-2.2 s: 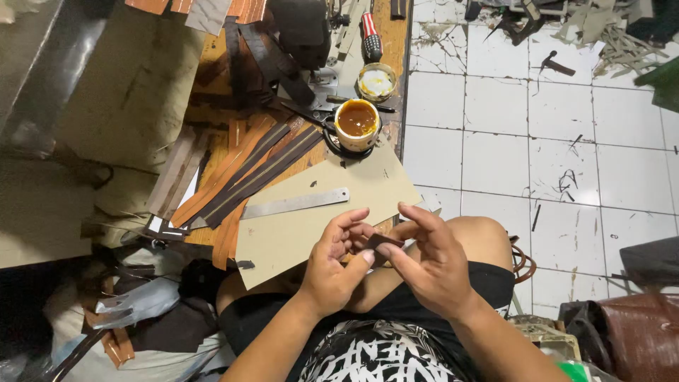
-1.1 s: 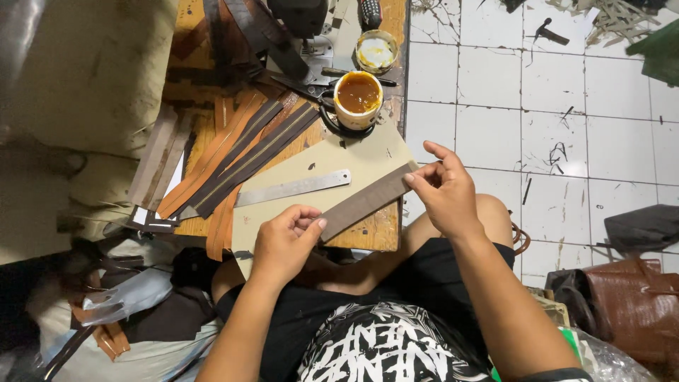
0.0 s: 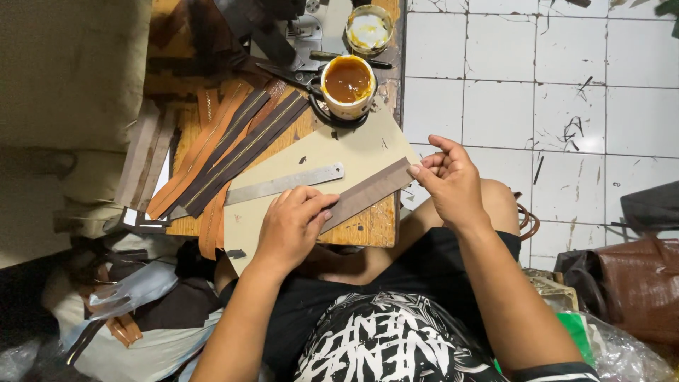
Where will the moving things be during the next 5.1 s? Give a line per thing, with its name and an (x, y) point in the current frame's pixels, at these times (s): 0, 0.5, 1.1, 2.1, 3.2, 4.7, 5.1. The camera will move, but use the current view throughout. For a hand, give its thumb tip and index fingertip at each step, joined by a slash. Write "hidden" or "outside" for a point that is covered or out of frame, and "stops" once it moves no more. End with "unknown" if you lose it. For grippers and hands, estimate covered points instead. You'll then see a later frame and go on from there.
left hand: (328, 213)/(336, 198) (331, 213)/(346, 200) (329, 222)/(354, 201) stops
right hand: (412, 168)/(432, 138) (411, 169)/(432, 137) (368, 140)/(377, 79) (341, 126)/(346, 69) (412, 199)/(413, 173) (370, 233)/(382, 196) (357, 243)/(367, 207)

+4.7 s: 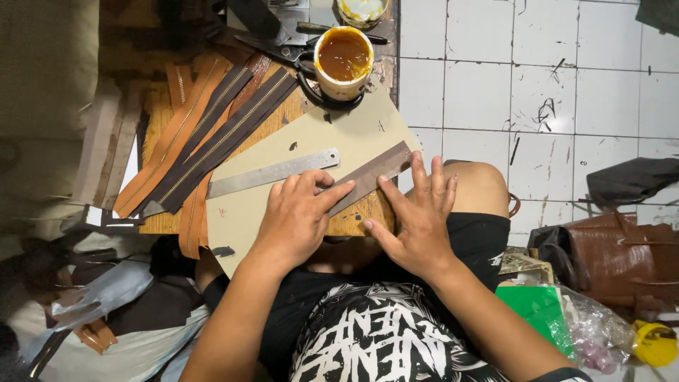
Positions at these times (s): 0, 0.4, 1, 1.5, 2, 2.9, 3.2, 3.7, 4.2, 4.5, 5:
brown leather strip: (367, 176) (369, 177) (362, 182) (362, 181) (367, 178) (373, 180) (373, 180) (373, 180) (365, 181) (357, 184) (360, 193)
left hand: (322, 211)/(350, 189) (323, 211)/(351, 189) (324, 211)/(349, 187) (321, 210)/(348, 185) (321, 204)/(352, 190) (328, 202)/(353, 197) (328, 202)/(354, 195) (321, 201)/(353, 193) (315, 208)/(345, 193) (313, 205)/(317, 186) (318, 209)/(319, 200)
right hand: (365, 221)/(377, 181) (352, 231)/(362, 194) (346, 119)/(361, 60) (345, 110)/(360, 75) (385, 194)/(392, 140) (353, 264)/(349, 207) (341, 266)/(334, 221) (340, 261)/(329, 232) (394, 244)/(388, 213) (473, 204)/(478, 182) (469, 204)/(473, 188)

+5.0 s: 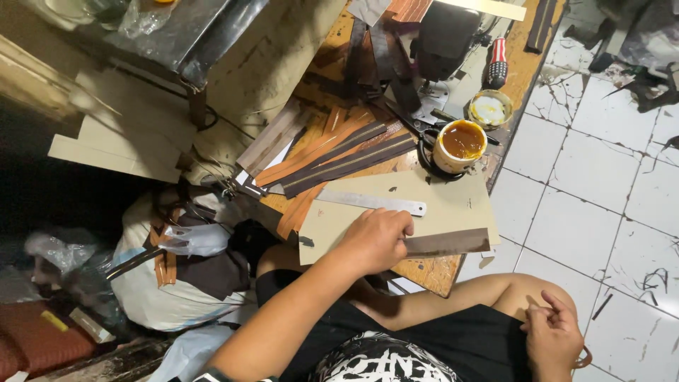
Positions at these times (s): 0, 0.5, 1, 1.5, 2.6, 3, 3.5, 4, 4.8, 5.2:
brown leather strip: (437, 244) (327, 181) (241, 122) (254, 133) (258, 138) (259, 132) stops
gray-brown leather strip: (368, 10) (368, 10) (368, 10) (368, 10) (368, 10) (368, 10) (368, 10) outside (371, 86) (426, 258)
left hand: (400, 241)/(404, 234) (306, 181)/(311, 161) (213, 130)/(207, 116) (225, 145)/(220, 134) (231, 154)/(230, 150) (220, 157)/(222, 140) (304, 91)/(299, 83) (338, 24)/(338, 32) (307, 73)/(318, 70) (420, 246)/(415, 247)
right hand: (536, 308)/(544, 295) (532, 310)/(541, 297) (533, 308)/(541, 298) (534, 307)/(540, 296) (531, 307)/(537, 296) (527, 307)/(534, 295) (524, 310)/(528, 298) (515, 308)/(522, 295) (532, 299)/(546, 286) (417, 291)/(478, 237)

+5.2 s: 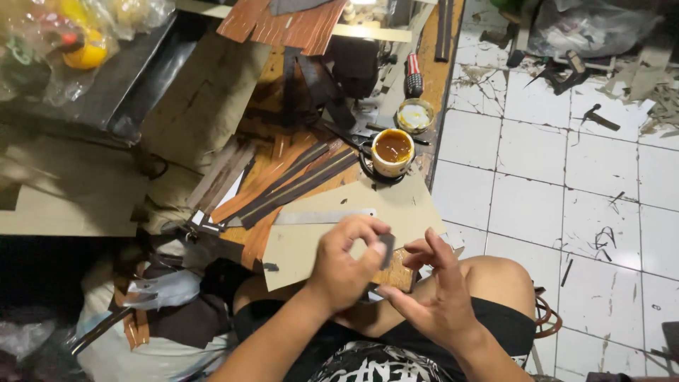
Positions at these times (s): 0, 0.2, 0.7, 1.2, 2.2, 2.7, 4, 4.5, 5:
gray-brown leather strip: (383, 260) (402, 251) (393, 259) (380, 251) (395, 232) (395, 234) (407, 230) (412, 231) (415, 231)
left hand: (378, 250)/(373, 252) (404, 283)/(385, 227) (352, 289)/(359, 274) (361, 264)/(360, 242) (372, 239)/(369, 233) (371, 237)/(370, 234) (385, 232)/(418, 222) (385, 233)/(413, 224) (390, 239)/(417, 226)
right hand: (387, 294)/(429, 233) (406, 269)/(439, 218) (433, 247)/(454, 212) (416, 254)/(437, 210) (436, 228)/(456, 202) (436, 231)/(459, 205) (438, 232)/(458, 206) (420, 186)/(431, 147) (393, 169)/(410, 139)

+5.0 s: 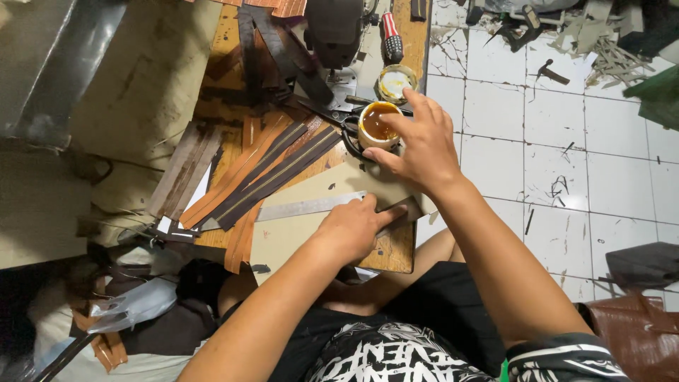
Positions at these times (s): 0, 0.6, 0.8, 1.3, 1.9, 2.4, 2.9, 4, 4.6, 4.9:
gray-brown leather strip: (395, 215) (392, 217) (389, 217) (390, 216) (389, 220) (387, 222) (383, 228) stops
left hand: (370, 228)/(396, 210) (370, 230)/(401, 206) (365, 223)/(396, 204) (365, 227)/(398, 202) (365, 228)/(394, 208) (362, 231)/(377, 221) (352, 233)/(377, 222) stops
right hand: (368, 154)/(382, 118) (388, 171)/(402, 170) (422, 208)/(434, 176) (410, 234)/(414, 210) (398, 246)/(398, 222) (384, 257)/(385, 230) (369, 267)/(372, 237) (333, 283)/(335, 256) (358, 278)/(371, 242) (355, 280)/(374, 235)

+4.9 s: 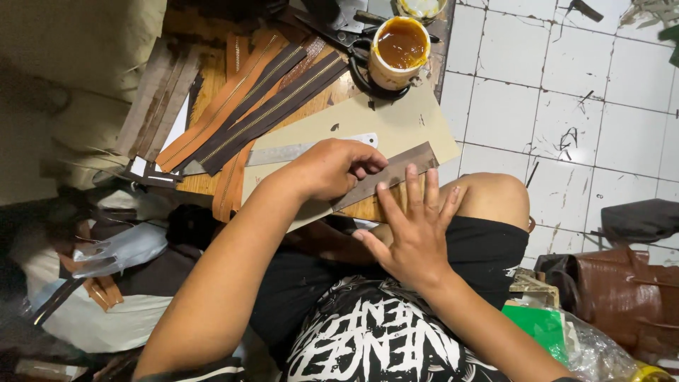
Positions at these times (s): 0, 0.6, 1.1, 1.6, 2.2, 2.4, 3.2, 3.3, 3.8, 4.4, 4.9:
gray-brown leather strip: (386, 177) (392, 170) (391, 176) (385, 171) (389, 169) (389, 168) (386, 166) (383, 167) (378, 169) (313, 127) (198, 45)
left hand: (352, 183)/(380, 169) (353, 177)/(384, 165) (350, 183)/(380, 171) (345, 177)/(377, 164) (349, 176)/(382, 165) (349, 177)/(379, 164) (353, 178)/(374, 164) (357, 180)/(370, 165) (352, 180)/(354, 164) (290, 142)/(296, 118) (179, 41)/(179, 21)
right hand: (355, 233)/(380, 185) (386, 88)/(414, 37) (388, 98)/(413, 70) (409, 194)/(420, 160) (363, 222)/(370, 187) (345, 230)/(349, 194) (402, 192)/(428, 157) (399, 194)/(425, 162) (478, 196)/(503, 181) (487, 212)/(509, 203) (479, 211)/(502, 200)

